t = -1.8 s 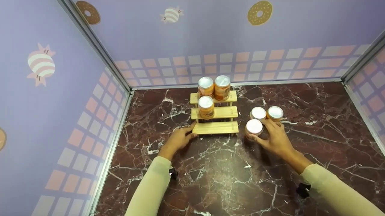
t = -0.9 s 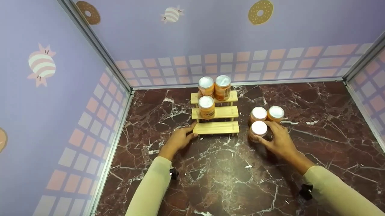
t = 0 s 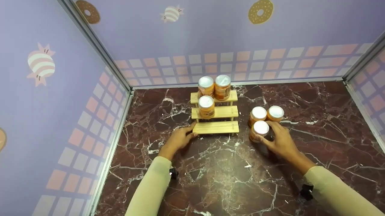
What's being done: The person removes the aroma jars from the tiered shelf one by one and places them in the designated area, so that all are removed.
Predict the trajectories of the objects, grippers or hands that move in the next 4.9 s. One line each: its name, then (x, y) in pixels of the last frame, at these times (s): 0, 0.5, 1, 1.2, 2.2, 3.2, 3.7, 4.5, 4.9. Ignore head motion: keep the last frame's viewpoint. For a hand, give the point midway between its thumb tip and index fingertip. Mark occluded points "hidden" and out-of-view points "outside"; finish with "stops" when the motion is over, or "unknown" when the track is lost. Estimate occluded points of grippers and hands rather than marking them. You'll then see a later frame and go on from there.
right hand: (259, 128) (258, 128) (259, 127) (259, 125) (255, 118) (238, 112) (230, 112) (220, 109) (216, 107)

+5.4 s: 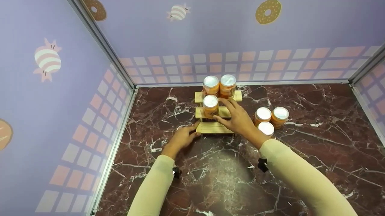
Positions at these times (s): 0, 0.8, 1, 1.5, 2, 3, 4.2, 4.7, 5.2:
orange can with silver top: (211, 106) (211, 106) (211, 106) (210, 106) (211, 106) (213, 106) (233, 107) (240, 107) (248, 108)
right hand: (214, 106) (210, 103) (210, 102) (209, 102) (208, 102) (210, 103) (231, 103) (239, 103) (247, 104)

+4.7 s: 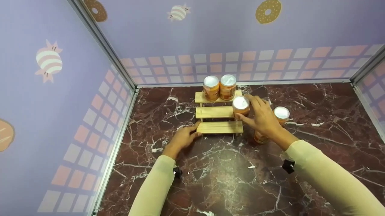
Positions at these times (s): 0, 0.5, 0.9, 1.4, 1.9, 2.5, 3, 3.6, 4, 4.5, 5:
orange can with silver top: (241, 107) (249, 108) (254, 108) (260, 111) (264, 111) (271, 113) (277, 114) (283, 117) (286, 118) (287, 122) (286, 127)
right hand: (239, 103) (247, 104) (253, 105) (259, 107) (263, 108) (269, 110) (274, 111) (281, 114) (284, 115) (285, 118) (285, 124)

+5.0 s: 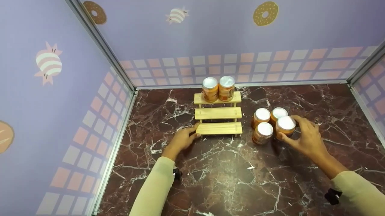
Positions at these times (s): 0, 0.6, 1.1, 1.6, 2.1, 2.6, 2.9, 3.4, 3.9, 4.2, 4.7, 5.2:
right hand: (283, 124) (281, 127) (281, 127) (279, 128) (279, 128) (278, 128) (279, 128) (280, 129) (282, 127) (283, 124) (282, 117) (274, 110)

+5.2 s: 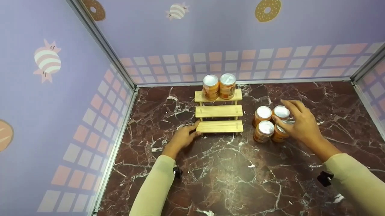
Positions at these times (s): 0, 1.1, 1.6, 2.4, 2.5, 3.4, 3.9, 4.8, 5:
right hand: (275, 108) (256, 99) (250, 97) (242, 94) (240, 93) (232, 88) (226, 88) (223, 85) (222, 84)

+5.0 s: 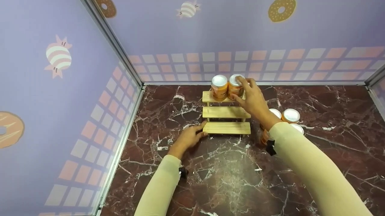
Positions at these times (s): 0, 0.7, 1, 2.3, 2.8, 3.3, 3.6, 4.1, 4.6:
orange can with silver top: (236, 87) (236, 87) (236, 87) (246, 91) (251, 97) (256, 99) (259, 102) (265, 107) (272, 114)
right hand: (231, 85) (231, 84) (232, 84) (241, 90) (246, 95) (251, 97) (254, 101) (262, 106) (269, 113)

